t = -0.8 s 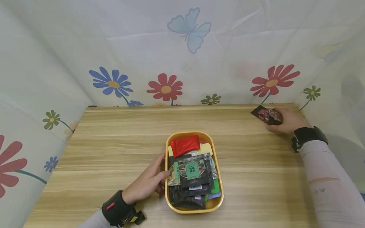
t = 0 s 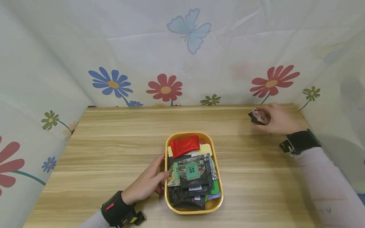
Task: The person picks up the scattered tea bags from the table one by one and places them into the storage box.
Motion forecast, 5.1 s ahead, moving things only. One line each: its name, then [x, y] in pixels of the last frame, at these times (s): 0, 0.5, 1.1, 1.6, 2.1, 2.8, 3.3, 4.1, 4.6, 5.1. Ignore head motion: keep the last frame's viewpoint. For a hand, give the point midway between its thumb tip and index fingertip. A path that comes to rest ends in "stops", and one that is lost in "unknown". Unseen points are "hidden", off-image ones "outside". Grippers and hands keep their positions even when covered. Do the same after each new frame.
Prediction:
black tea bag with beige-pink label: [261, 117] [213, 145] [198, 163] [198, 163] [198, 163] [198, 163] [198, 163] hidden hidden hidden
black tea bag with orange label: hidden [271, 123] [271, 123] [270, 122] [269, 121] [260, 117] [226, 132] [193, 166] stops
right hand: [254, 119] [206, 146] [223, 133] [253, 117] [265, 118] [257, 117] [221, 130] [196, 164] [225, 123] [254, 118]

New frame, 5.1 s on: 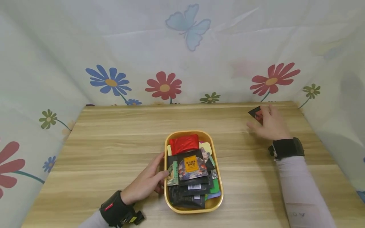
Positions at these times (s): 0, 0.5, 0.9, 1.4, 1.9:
black tea bag with red label: [257, 113] [259, 115] [257, 114] [236, 118] [197, 151]
right hand: [254, 116] [259, 114] [259, 114] [237, 116] [200, 149]

